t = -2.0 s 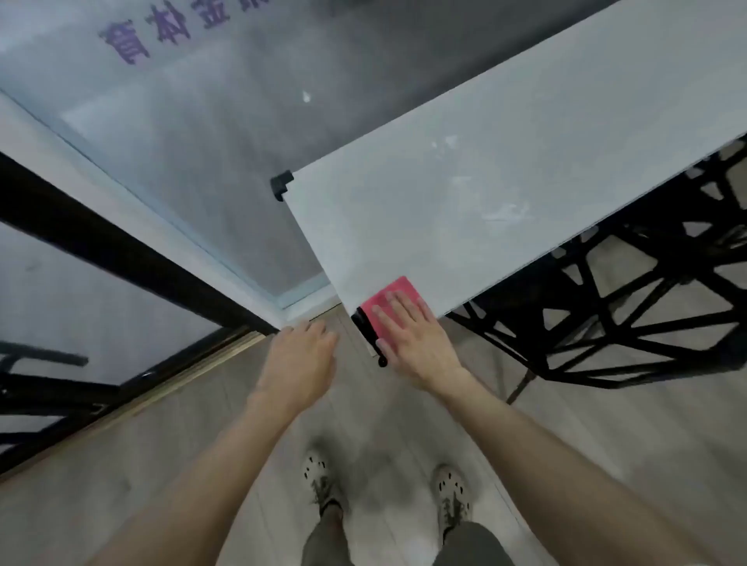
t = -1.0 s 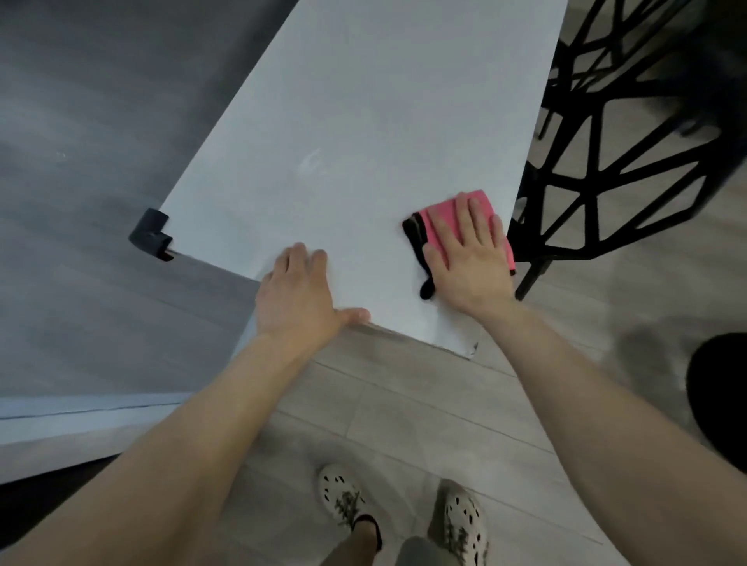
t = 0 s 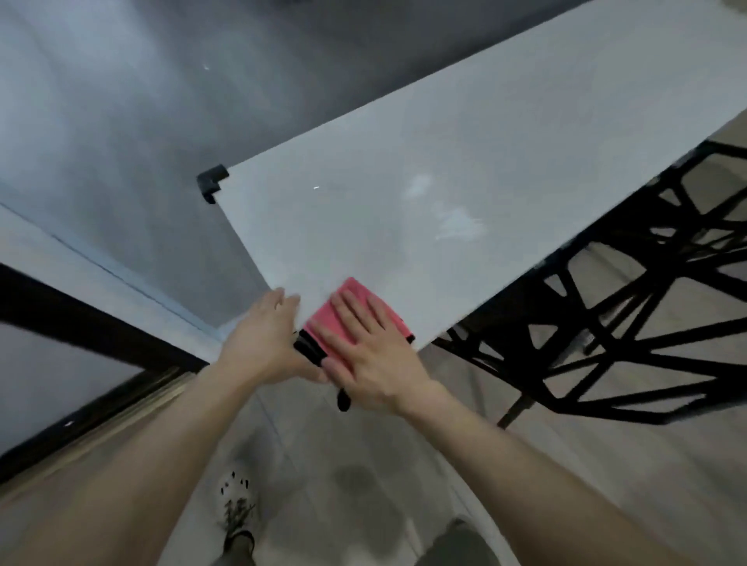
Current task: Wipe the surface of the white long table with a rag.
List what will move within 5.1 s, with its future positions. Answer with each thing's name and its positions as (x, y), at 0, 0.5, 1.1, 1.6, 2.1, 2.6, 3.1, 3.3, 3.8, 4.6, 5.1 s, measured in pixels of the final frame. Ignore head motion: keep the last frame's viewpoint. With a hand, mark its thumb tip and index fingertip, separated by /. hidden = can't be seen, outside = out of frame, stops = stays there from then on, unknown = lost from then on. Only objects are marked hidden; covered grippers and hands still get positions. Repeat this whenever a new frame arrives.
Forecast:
pink rag with black trim: (354, 327) (381, 322) (471, 272) (413, 257) (353, 252) (322, 274) (283, 250) (290, 268) (323, 322) (344, 264) (330, 179)
left hand: (339, 376)/(297, 289) (342, 387)/(295, 294) (342, 382)/(302, 305) (294, 339)/(281, 264) (320, 331)/(266, 261) (319, 333)/(255, 271) (316, 334)/(308, 344) (283, 365)/(274, 361) (270, 386)/(267, 376) (293, 335)/(281, 300) (299, 313)/(256, 262)
right hand: (326, 361)/(316, 323) (356, 364)/(339, 321) (441, 279)/(455, 243) (380, 265)/(391, 228) (343, 284)/(317, 258) (328, 300)/(292, 293) (266, 273)/(244, 253) (274, 296)/(252, 271) (302, 345)/(287, 303) (320, 285)/(320, 245) (312, 199)/(302, 174)

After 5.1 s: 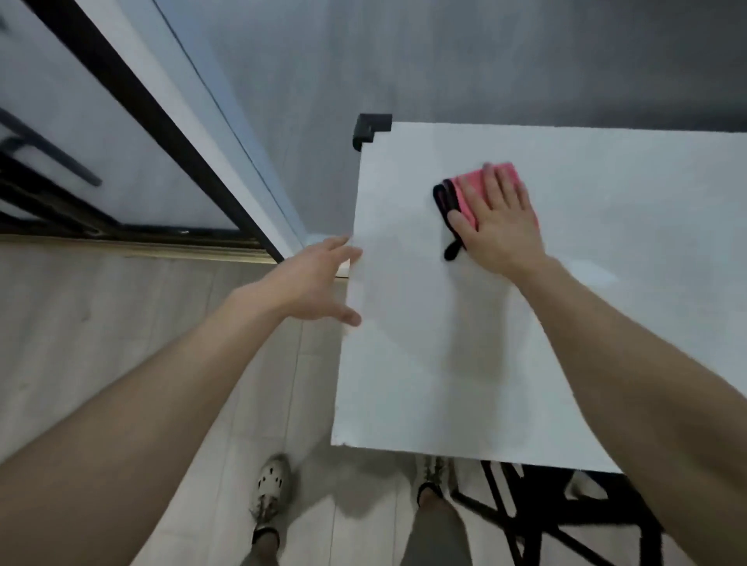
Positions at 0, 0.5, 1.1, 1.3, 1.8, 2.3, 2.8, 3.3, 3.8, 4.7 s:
pink rag with black trim: (486, 203) (418, 208) (399, 198) (399, 156) (453, 153) (514, 157) (614, 163) (669, 172) (586, 194) (573, 384)
left hand: (358, 323)/(355, 241) (359, 300)/(356, 226) (366, 300)/(356, 210) (366, 297)/(352, 206) (369, 299)/(407, 190) (375, 300)/(421, 182) (452, 224)/(483, 161) (479, 248)/(539, 170) (478, 249)/(538, 170) (433, 354)/(498, 270)
right hand: (450, 214)/(462, 176) (397, 229)/(383, 198) (374, 215)/(364, 182) (372, 164)/(370, 133) (427, 159)/(427, 127) (483, 163)/(484, 131) (586, 151)/(603, 124) (633, 149)/(661, 130) (556, 191)/(564, 160) (532, 362)/(569, 328)

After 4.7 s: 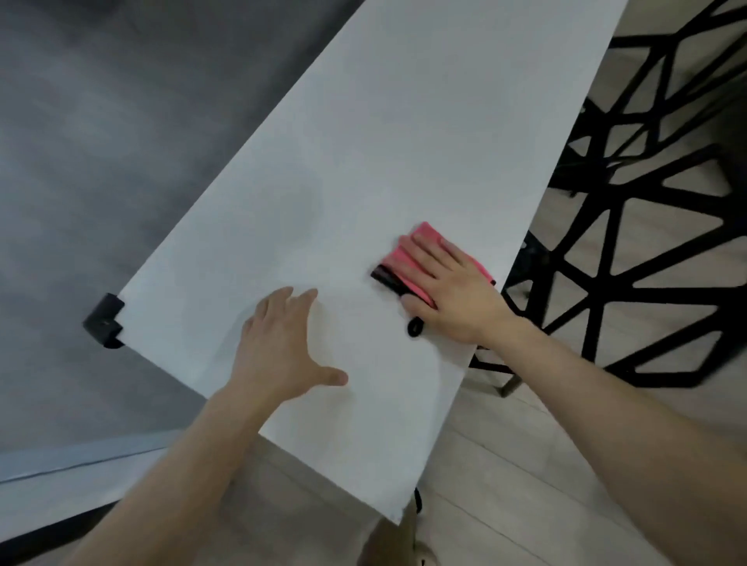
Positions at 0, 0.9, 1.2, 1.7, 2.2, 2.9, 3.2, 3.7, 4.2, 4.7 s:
pink rag with black trim: (432, 272) (484, 258) (470, 242) (497, 202) (454, 217) (488, 175) (427, 236) (421, 172) (405, 110) (405, 62)
left hand: (358, 376)/(314, 279) (369, 431)/(335, 296) (371, 431)/(336, 294) (377, 386)/(335, 289) (377, 349)/(334, 289) (390, 240)/(327, 178) (390, 238)/(327, 177) (390, 234)/(326, 170) (334, 203)/(284, 139) (333, 194)/(268, 132)
right hand: (403, 293)/(389, 251) (442, 261)/(454, 221) (443, 253)/(436, 214) (461, 202)/(473, 167) (425, 229)/(417, 193) (464, 192)/(446, 157) (423, 261)/(391, 243) (413, 195)/(383, 178) (389, 130)/(371, 103) (373, 69)/(372, 48)

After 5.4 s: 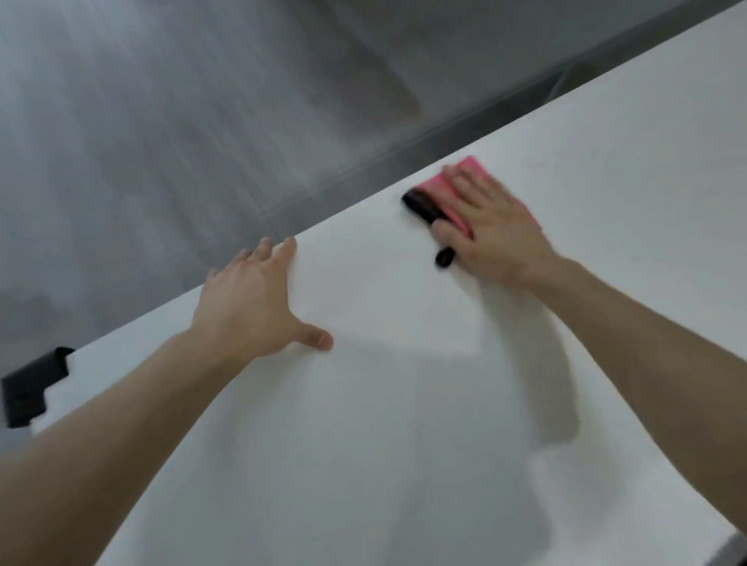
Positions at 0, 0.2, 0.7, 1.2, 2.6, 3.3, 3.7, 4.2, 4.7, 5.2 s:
pink rag with black trim: (469, 209) (371, 239) (433, 226) (480, 216) (683, 481) (694, 429) outside outside outside outside
left hand: (345, 350)/(295, 233) (344, 346)/(291, 226) (345, 345)/(283, 234) (221, 412)/(195, 375) outside (585, 470)/(560, 466) (744, 434)/(684, 390) (694, 421)/(640, 391) (691, 421)/(642, 386) (695, 418)/(637, 391)
right hand: (439, 217)/(431, 175) (342, 260)/(332, 218) (404, 241)/(385, 205) (446, 223)/(465, 182) (649, 499)/(626, 435) (631, 437)/(635, 365) outside outside/(732, 293) outside/(699, 334) outside/(693, 345)

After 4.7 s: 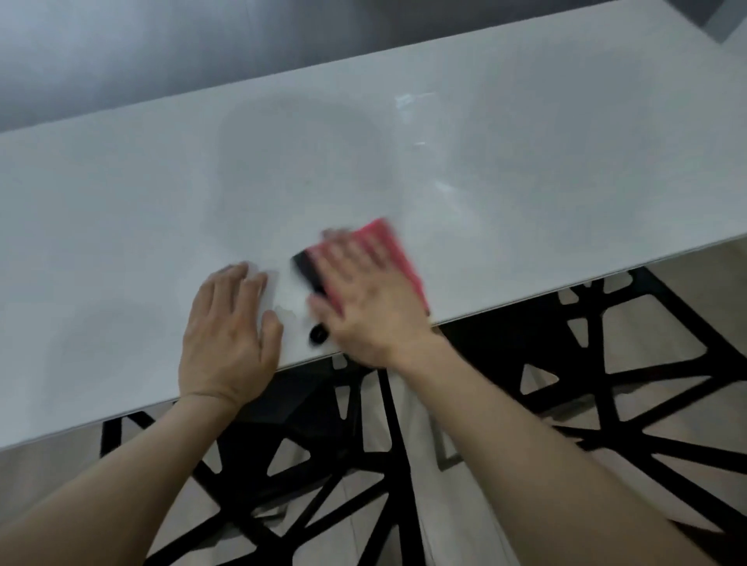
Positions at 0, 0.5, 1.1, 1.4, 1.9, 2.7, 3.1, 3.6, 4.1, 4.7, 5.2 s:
pink rag with black trim: (363, 278) (353, 280) (356, 245) (425, 202) (338, 207) (426, 161) (334, 171) (344, 166) (350, 143) (463, 65) (479, 55)
left hand: (267, 307)/(257, 277) (273, 306)/(255, 282) (290, 284)/(262, 263) (284, 290)/(262, 266) (285, 293)/(261, 267) (288, 277)/(267, 270) (281, 179)/(271, 172) (280, 182)/(270, 165) (280, 185)/(268, 177) (297, 189)/(278, 170) (296, 188)/(276, 171)
right hand: (313, 295)/(320, 246) (307, 299)/(304, 251) (326, 267)/(306, 230) (386, 196)/(402, 157) (293, 220)/(303, 183) (390, 164)/(394, 123) (305, 179)/(295, 147) (327, 185)/(307, 154) (331, 157)/(313, 123) (436, 60)/(454, 41) (455, 47)/(484, 30)

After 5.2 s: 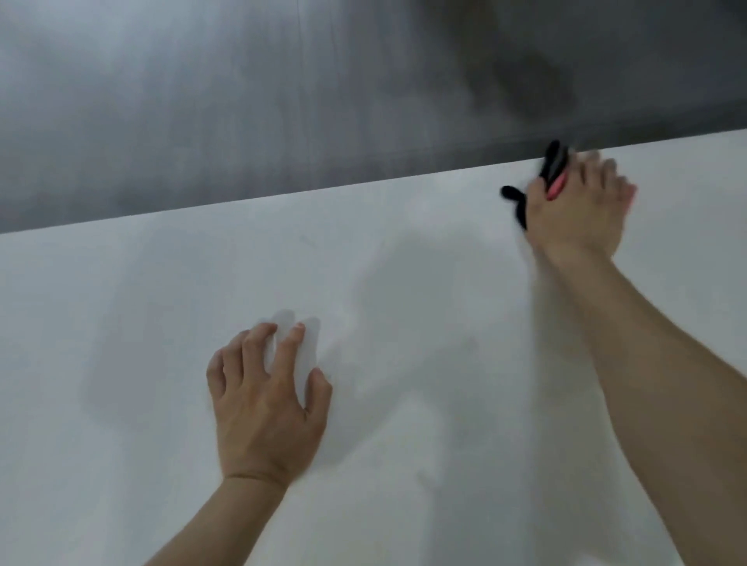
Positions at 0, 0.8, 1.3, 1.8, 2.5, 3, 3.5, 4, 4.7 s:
pink rag with black trim: (572, 190) (387, 201) (590, 207) (632, 401) outside hidden hidden outside (713, 555)
left hand: (311, 366)/(290, 328) (310, 366)/(291, 328) (308, 365)/(289, 328) (285, 356)/(277, 327) outside unknown
right hand: (543, 180)/(584, 154) (349, 191)/(383, 169) (556, 190)/(605, 173) (591, 393)/(615, 340) outside unknown

